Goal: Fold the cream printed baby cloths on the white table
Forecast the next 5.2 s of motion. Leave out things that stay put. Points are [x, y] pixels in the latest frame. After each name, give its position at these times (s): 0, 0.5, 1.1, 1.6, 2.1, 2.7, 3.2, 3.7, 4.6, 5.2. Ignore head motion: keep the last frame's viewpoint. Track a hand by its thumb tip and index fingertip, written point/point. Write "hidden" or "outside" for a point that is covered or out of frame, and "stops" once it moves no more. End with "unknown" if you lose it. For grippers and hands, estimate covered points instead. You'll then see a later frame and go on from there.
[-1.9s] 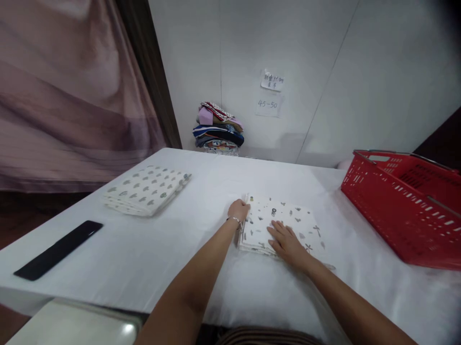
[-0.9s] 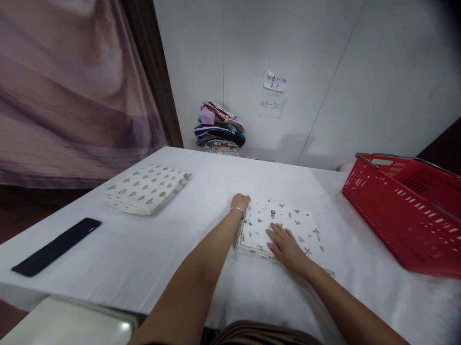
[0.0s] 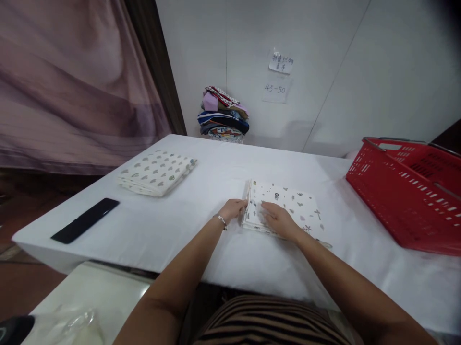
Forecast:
left hand: [248, 201]/[246, 209] [247, 210]/[241, 222] [245, 218]/[247, 220] [243, 218]/[245, 223] [246, 221]/[245, 224] [245, 222]/[244, 225] [249, 215]/[245, 222] [246, 217]/[245, 223] [245, 217]/[245, 224] [247, 209]/[245, 215]
right hand: [266, 214]/[259, 206] [255, 213]/[250, 212] [252, 215]/[246, 216] [251, 214]/[246, 217] [256, 202]/[248, 201] [253, 192]/[249, 192] [253, 191]/[253, 194] [253, 191]/[248, 193] [249, 191]/[248, 195] [250, 191]/[245, 192]

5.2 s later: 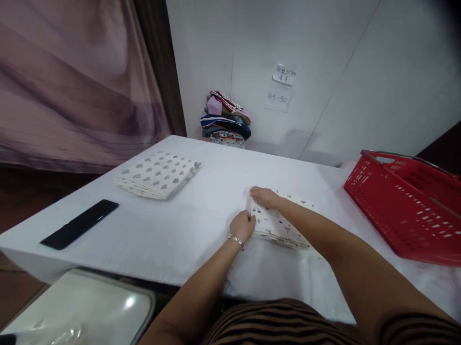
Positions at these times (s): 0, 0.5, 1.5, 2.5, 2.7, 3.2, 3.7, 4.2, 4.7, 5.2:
left hand: [253, 215]/[251, 221] [251, 217]/[251, 222] [252, 218]/[250, 223] [252, 217]/[250, 223] [251, 218]/[249, 222] [252, 217]/[249, 222] [252, 219]/[250, 222] [258, 231]/[262, 230] [257, 213]/[254, 214] [257, 214]/[248, 205]
right hand: [255, 197]/[250, 198] [256, 191]/[256, 190] unknown

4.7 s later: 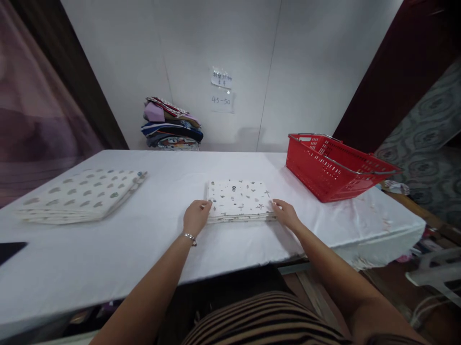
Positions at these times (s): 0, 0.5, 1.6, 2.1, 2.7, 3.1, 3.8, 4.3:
cream cloth with small mixed prints: [239, 199] [240, 199] [231, 204] [230, 205] [229, 203] [229, 203] [226, 195] [226, 194]
left hand: [211, 203]/[210, 206] [213, 206]/[206, 201] [205, 207]/[194, 198] [204, 187]/[195, 182] [202, 183]/[192, 183] [201, 181]/[196, 180] [205, 205]/[206, 198] [204, 213]/[206, 206]
right hand: [273, 204]/[271, 201] [266, 205]/[270, 196] [257, 205]/[260, 194] [250, 188]/[256, 180] [247, 184]/[253, 179] [247, 178]/[251, 176] [241, 204]/[239, 197] [246, 210]/[241, 205]

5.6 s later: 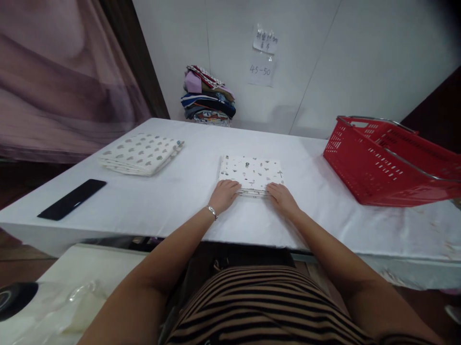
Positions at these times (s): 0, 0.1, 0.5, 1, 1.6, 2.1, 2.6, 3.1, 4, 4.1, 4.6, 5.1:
left hand: [238, 193]/[242, 188] [237, 192]/[241, 189] [240, 192]/[242, 188] [246, 189]/[247, 191] [245, 191]/[252, 187] [244, 190]/[251, 187] [243, 193]/[249, 192] [246, 193]/[251, 191] [248, 196]/[256, 193] [249, 197]/[256, 192] [233, 196]/[237, 188] [231, 178]/[231, 172]
right hand: [270, 196]/[265, 189] [271, 196]/[265, 189] [271, 197]/[264, 190] [266, 193]/[262, 191] [268, 191]/[262, 188] [269, 193]/[263, 190] [268, 195]/[263, 192] [269, 196]/[261, 192] [263, 194]/[262, 183] [260, 198]/[258, 186] [260, 196]/[259, 185] [262, 184]/[261, 176]

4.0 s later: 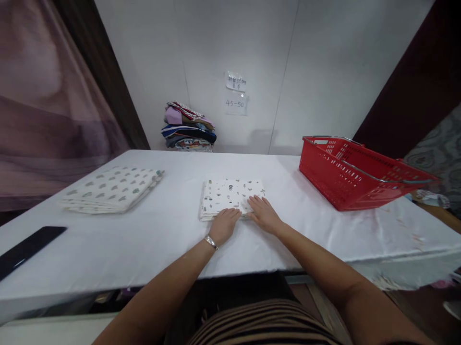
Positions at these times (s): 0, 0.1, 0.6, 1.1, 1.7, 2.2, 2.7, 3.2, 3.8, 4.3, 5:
left hand: [235, 220]/[243, 215] [236, 220]/[243, 215] [219, 222]/[223, 213] [216, 203]/[215, 197] [213, 203]/[213, 199] [211, 183]/[207, 188] [210, 184]/[206, 187] [208, 182]/[206, 186] [208, 181]/[205, 185] [205, 186]/[206, 191] [207, 196]/[207, 199]
right hand: [250, 216]/[247, 204] [247, 220]/[245, 207] [247, 218]/[245, 206] [247, 205]/[247, 197] [253, 196]/[255, 189] [250, 191]/[252, 186] [243, 196]/[245, 189] [242, 193]/[244, 187] [239, 190]/[240, 182] [233, 194]/[234, 188] [223, 219]/[223, 207]

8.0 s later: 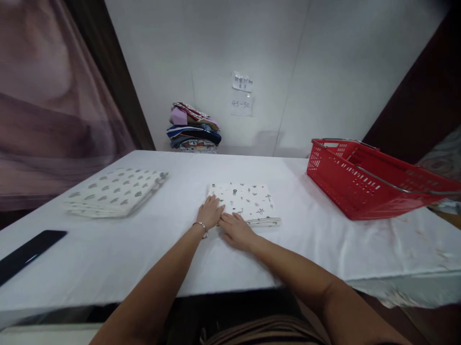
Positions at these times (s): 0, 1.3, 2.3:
left hand: [223, 206]/[220, 200] [215, 204]/[207, 204] [207, 196]/[200, 194]
right hand: [222, 235]/[215, 223] [268, 205]/[274, 198] [259, 195]/[258, 188]

